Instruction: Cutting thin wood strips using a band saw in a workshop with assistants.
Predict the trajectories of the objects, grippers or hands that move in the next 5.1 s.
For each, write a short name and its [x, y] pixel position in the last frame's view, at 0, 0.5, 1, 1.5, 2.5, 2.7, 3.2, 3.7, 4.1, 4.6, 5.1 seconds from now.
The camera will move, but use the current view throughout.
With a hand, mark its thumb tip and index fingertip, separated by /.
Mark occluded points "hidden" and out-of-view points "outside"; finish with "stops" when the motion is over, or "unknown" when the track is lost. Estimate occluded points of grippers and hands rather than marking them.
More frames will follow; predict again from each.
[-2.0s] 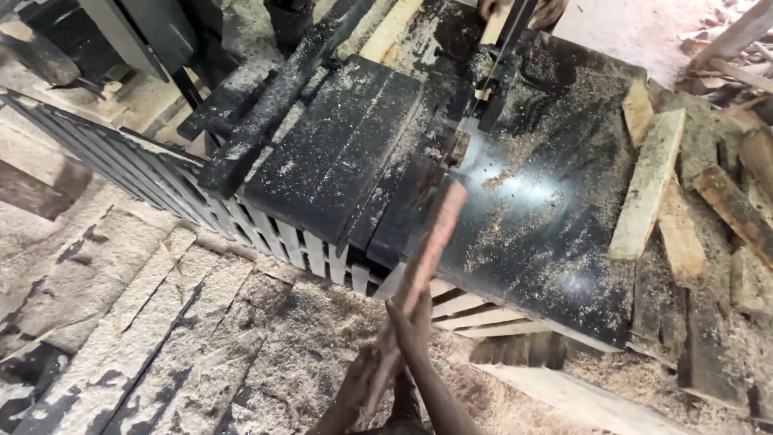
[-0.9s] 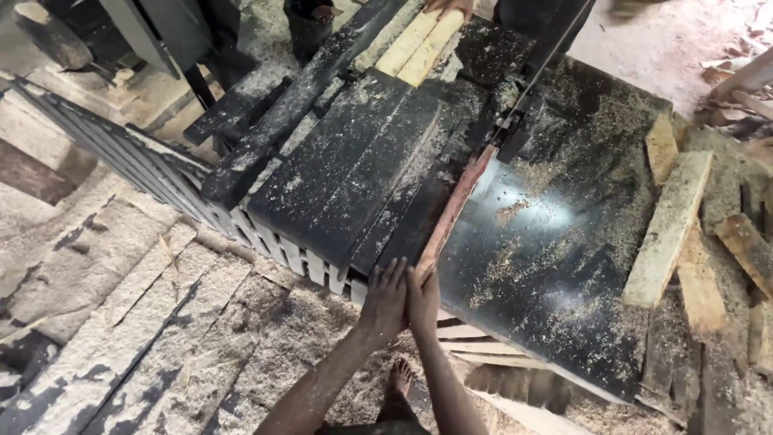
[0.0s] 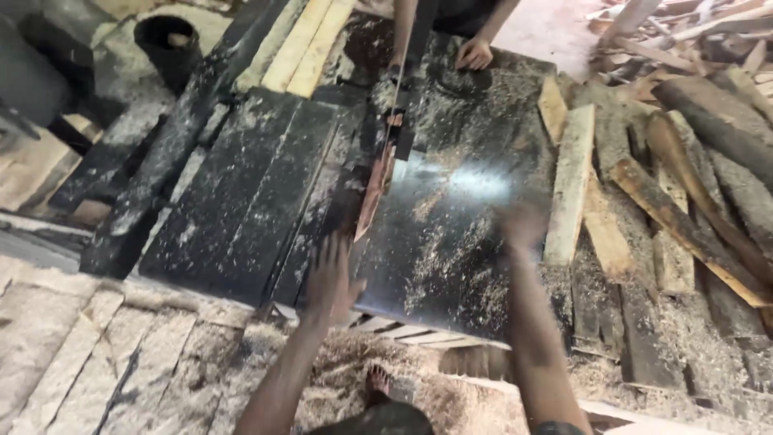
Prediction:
wide pale wood plank: [570, 184] [455, 284] [355, 287] [366, 233] [380, 171] [375, 187] [381, 155] [381, 155] hidden hidden hidden
tapered yellowish wood slat: [598, 211] [598, 211] [598, 211] [598, 211] [598, 211] [598, 211] [567, 181] [472, 237] [478, 241] [463, 261] [478, 228]
left hand: [366, 282]/[341, 237] [428, 415]/[407, 350] [335, 399]/[328, 359] [360, 313]/[339, 270] [356, 244]/[355, 208] [371, 255]/[346, 215] [362, 302]/[325, 258] [248, 193]/[249, 170] [249, 113]/[255, 106] [239, 79]/[248, 72] [242, 105]/[250, 97]
right hand: [491, 209]/[518, 213] [429, 353]/[456, 349] [322, 332]/[368, 295] [346, 258]/[383, 236] [362, 207]/[370, 207] [402, 217]/[409, 213] [554, 264]/[578, 234] [451, 329]/[482, 313] [466, 325]/[488, 321] [453, 316]/[475, 312] [459, 325]/[481, 320]

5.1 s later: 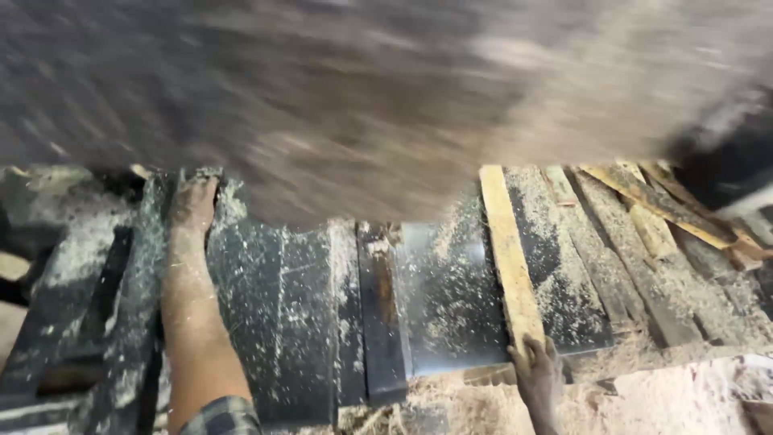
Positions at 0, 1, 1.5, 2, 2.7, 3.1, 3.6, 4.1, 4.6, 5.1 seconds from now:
tapered yellowish wood slat: [510, 256] [460, 429] [409, 351] [401, 285] [398, 222] [398, 222] hidden hidden hidden hidden
narrow gray bark-covered slat: [568, 205] [568, 205] [568, 205] [568, 205] [568, 205] [597, 148] [653, 331] [489, 417] [416, 328] [398, 260]
right hand: [509, 351]/[526, 338] outside [383, 385]/[409, 331] [408, 329]/[403, 309] [498, 214]/[503, 209] [542, 193]/[544, 183] [602, 396]/[631, 347] outside [385, 375]/[408, 335] [380, 288]/[399, 266]

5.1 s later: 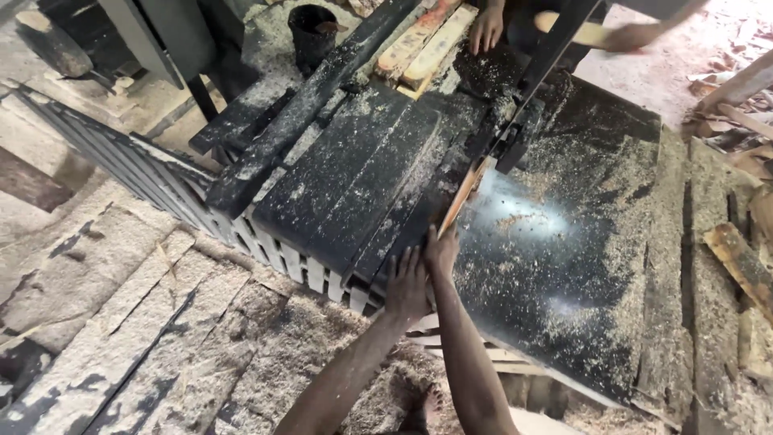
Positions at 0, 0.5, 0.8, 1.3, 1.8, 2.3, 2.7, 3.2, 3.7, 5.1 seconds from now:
narrow gray bark-covered slat: [457, 208] [448, 224] [453, 194] [501, 143] [501, 143] hidden hidden hidden hidden hidden
orange wood piece with dark bark: [743, 271] [743, 271] [743, 271] outside [761, 330] [483, 356] [433, 267] [448, 228] [447, 235] [466, 217]
left hand: [438, 290]/[421, 251] [417, 291]/[420, 285] [442, 232]/[443, 227] unknown
right hand: [431, 228]/[457, 224] [420, 293]/[424, 279] [434, 237]/[429, 233] [754, 358]/outside [722, 340]/[758, 320] [425, 414]/[453, 381] [387, 295]/[434, 279] [410, 260]/[447, 247] [414, 295]/[430, 283] [435, 271]/[454, 246]

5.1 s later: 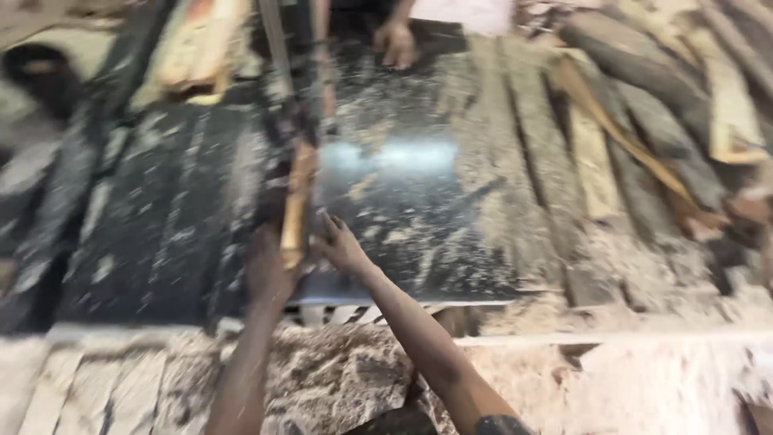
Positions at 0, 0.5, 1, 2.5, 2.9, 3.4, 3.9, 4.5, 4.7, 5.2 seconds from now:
orange wood piece with dark bark: [298, 199] [335, 109] [335, 109] hidden hidden hidden hidden hidden hidden hidden
pale yellow-edged wood slat: [592, 160] [589, 150] [569, 160] [242, 292] [257, 277] [224, 272] [283, 187] [481, 7] [481, 7] hidden
long curved bark slab: [634, 73] [634, 73] [634, 73] [634, 73] [634, 73] [634, 73] [634, 73] [634, 73] [647, 87] [561, 177]
right hand: [313, 259]/[320, 225] [561, 199]/[610, 180] [539, 225]/[541, 230] [270, 305]/[308, 264] [276, 251]/[306, 228] [284, 356]/[302, 325] [285, 228]/[292, 219] [690, 173]/[752, 151] [686, 179]/[757, 151] [500, 277]/[527, 288]

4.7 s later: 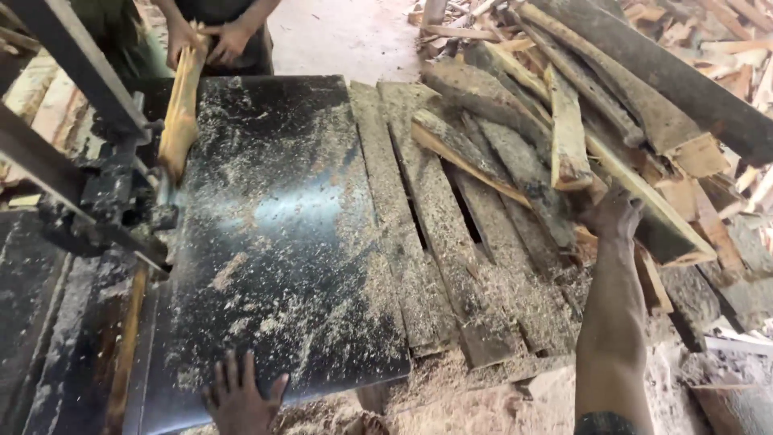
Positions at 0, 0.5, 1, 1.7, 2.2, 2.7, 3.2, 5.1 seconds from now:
long curved bark slab: [513, 124] [430, 246] [330, 427] outside [113, 348] [121, 315] [140, 257] hidden
left hand: [282, 378]/[242, 352] [295, 379]/[260, 350] outside outside outside outside/[109, 421] [124, 340]/[99, 326] unknown
right hand: [566, 209]/[619, 175] [396, 349]/[429, 353] outside outside [103, 377]/[137, 343] [152, 428]/[159, 403] [168, 332]/[169, 320] outside

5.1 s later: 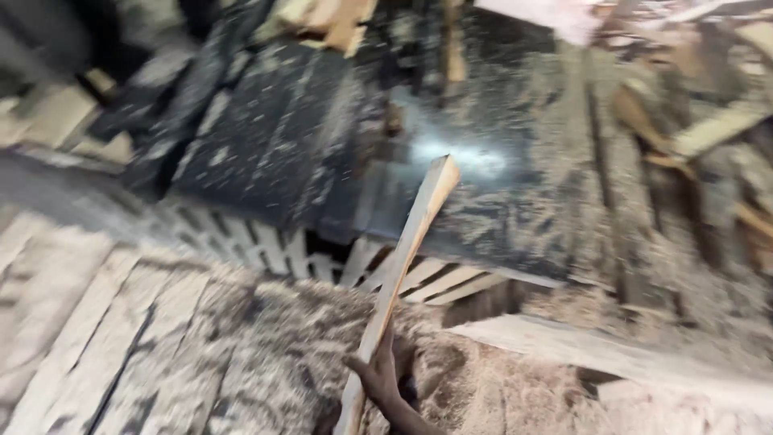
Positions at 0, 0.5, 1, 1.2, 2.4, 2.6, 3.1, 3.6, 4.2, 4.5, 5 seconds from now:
long pale wood strip: [394, 284] [354, 248] [367, 209] [363, 208] [393, 115] [398, 104] [398, 104] hidden hidden hidden hidden
short pale bark-edged plank: [719, 128] [719, 128] [719, 128] [719, 128] [719, 128] [719, 128] [710, 121] [439, 245] [368, 173] [373, 150] [372, 160]
right hand: [347, 359]/[389, 316] [325, 287]/[361, 244] [347, 209]/[374, 186] [352, 192]/[376, 178] [397, 184]/[406, 173] [582, 169]/[591, 167] [655, 151]/[662, 142] [387, 367]/[397, 339] [345, 218]/[357, 198] [351, 201]/[364, 182] [345, 213]/[358, 197]

